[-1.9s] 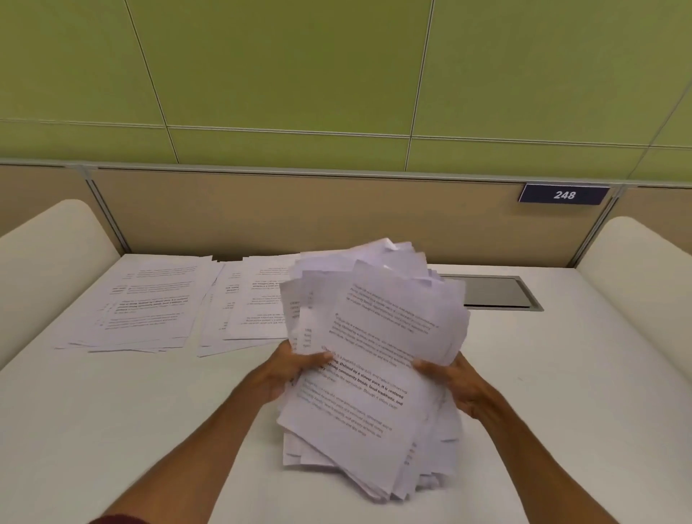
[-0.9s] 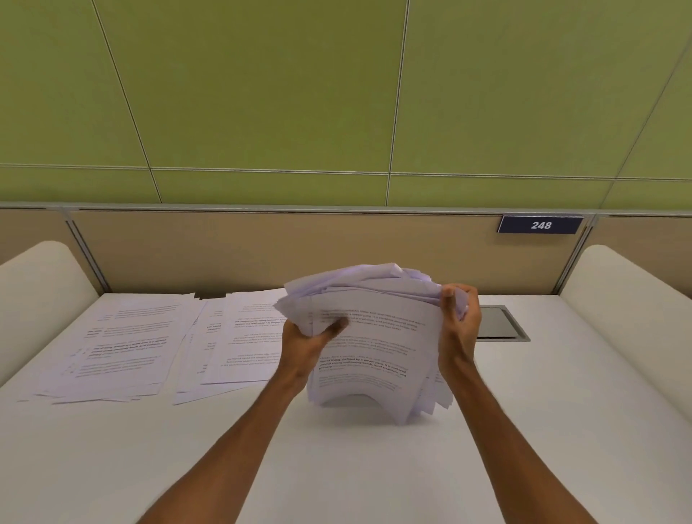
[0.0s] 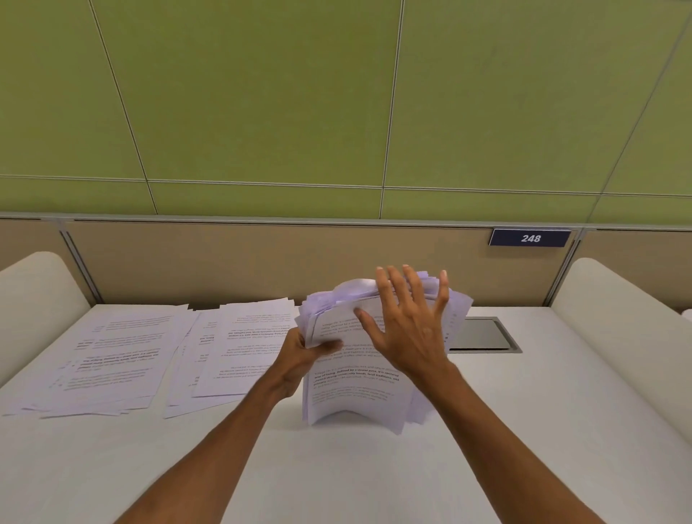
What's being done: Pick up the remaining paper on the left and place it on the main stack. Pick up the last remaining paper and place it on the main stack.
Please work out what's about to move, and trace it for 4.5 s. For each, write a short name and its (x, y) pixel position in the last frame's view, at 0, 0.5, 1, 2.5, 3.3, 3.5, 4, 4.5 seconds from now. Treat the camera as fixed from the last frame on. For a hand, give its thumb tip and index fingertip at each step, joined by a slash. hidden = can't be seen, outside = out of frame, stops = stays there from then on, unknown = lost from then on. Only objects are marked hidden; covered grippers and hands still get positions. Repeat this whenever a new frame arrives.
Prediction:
thick stack of printed papers: (365, 354) (372, 351) (368, 347) (354, 461) (367, 462) (371, 458) stops
thin bunch of printed sheets: (106, 359) (106, 359) (106, 359) (106, 359) (106, 359) (106, 359) (109, 356) (124, 360)
left hand: (344, 343)/(342, 326) (339, 345)/(338, 328) (345, 339)/(331, 321) (314, 413)/(301, 413) (137, 385)/(130, 393) (114, 379)/(107, 389) (103, 385)/(43, 383) (101, 391)/(38, 382)
right hand: (360, 306)/(383, 273) (422, 315)/(446, 293) (408, 309)/(430, 289) (436, 377)/(399, 416) (427, 391)/(405, 423) (423, 386)/(402, 421) (421, 379)/(397, 415) (425, 382)/(407, 419)

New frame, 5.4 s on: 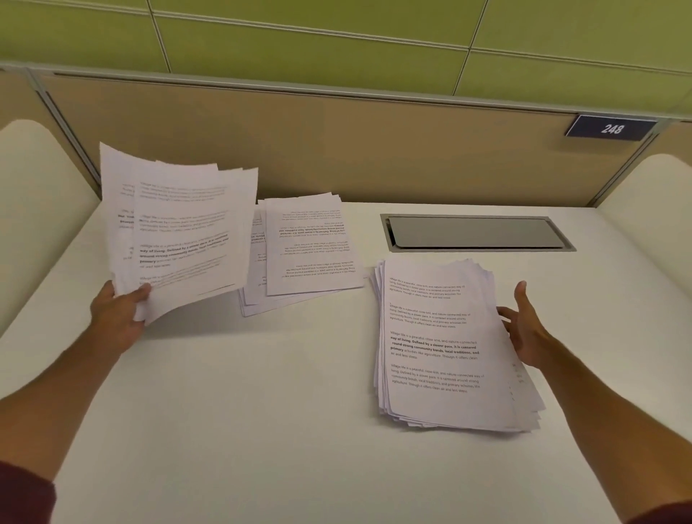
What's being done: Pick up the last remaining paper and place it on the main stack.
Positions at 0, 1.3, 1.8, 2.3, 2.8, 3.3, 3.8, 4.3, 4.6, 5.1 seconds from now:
thick stack of printed papers: (449, 346) (477, 359) (453, 360) (449, 355) (450, 356) (447, 358) (442, 357) (443, 359) (440, 360) (446, 366)
thin bunch of printed sheets: (178, 236) (417, 297) (454, 369) (451, 372) (451, 372) (451, 372) (451, 372) (451, 372) (451, 372) (448, 423)
thin bunch of printed sheets: (303, 248) (303, 248) (303, 248) (303, 248) (296, 247) (293, 254) (297, 258) (345, 230) (414, 313) (439, 313)
left hand: (154, 289)/(143, 273) (378, 322)/(371, 294) (421, 349)/(383, 319) (290, 281)/(249, 287) (288, 286)/(241, 278) (266, 294)/(237, 285) (260, 287)/(254, 287) (313, 284)/(305, 263) (371, 351)/(368, 332) (409, 364)/(372, 317)
right hand: (520, 282)/(482, 313) (519, 286)/(478, 316) (519, 281)/(478, 291) (512, 283)/(481, 292) (503, 280)/(478, 296) (504, 286)/(481, 300) (508, 289)/(472, 307) (518, 288)/(479, 311) (524, 289)/(475, 317) (491, 306)/(475, 314)

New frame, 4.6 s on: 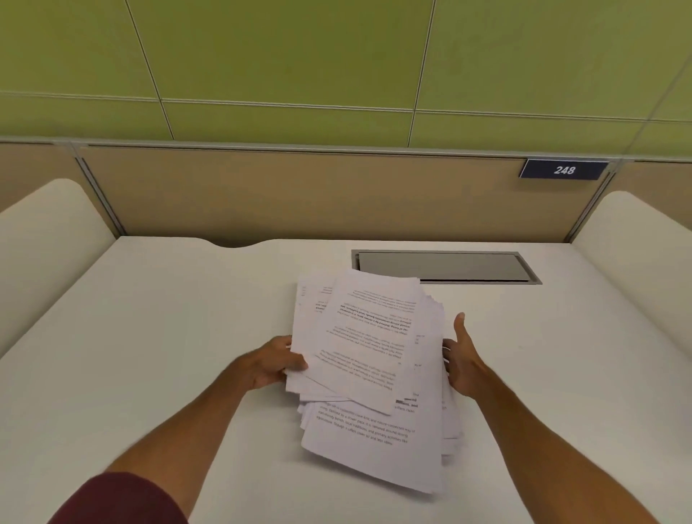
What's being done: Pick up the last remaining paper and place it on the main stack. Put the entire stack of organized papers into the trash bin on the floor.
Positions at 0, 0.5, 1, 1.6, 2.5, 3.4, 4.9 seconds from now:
thick stack of printed papers: (384, 384) (386, 389) (386, 386) (397, 220) (397, 264) (396, 290) outside
thin bunch of printed sheets: (359, 337) (396, 341) (399, 341) hidden hidden hidden hidden
left hand: (310, 369)/(314, 353) (347, 384)/(323, 341) (359, 366)/(334, 346) (368, 246)/(356, 229) (367, 266)/(348, 245) (369, 293)/(353, 269) outside
right hand: (458, 315)/(422, 343) (428, 331)/(419, 340) (418, 357)/(417, 338) (429, 242)/(433, 229) (420, 271)/(427, 256) (421, 292)/(425, 268) (236, 431)/(200, 483)

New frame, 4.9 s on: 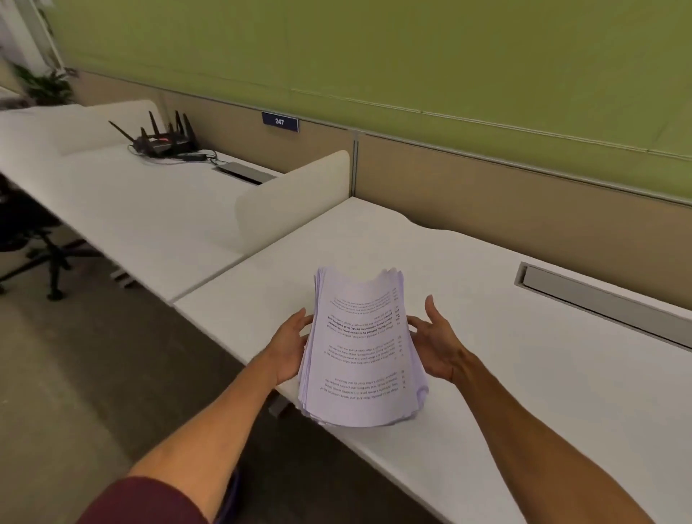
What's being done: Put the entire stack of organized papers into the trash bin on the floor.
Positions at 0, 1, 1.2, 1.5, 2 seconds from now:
thick stack of printed papers: (360, 348) (105, 457) (117, 472) (139, 496) (189, 513)
left hand: (302, 310)/(316, 319) (15, 474)/(54, 465) (49, 488)/(69, 480) (91, 507)/(110, 500) outside/(162, 523)
right hand: (419, 297)/(382, 321) (150, 380)/(125, 411) (149, 399)/(141, 428) (153, 445)/(150, 465) (201, 490)/(202, 490)

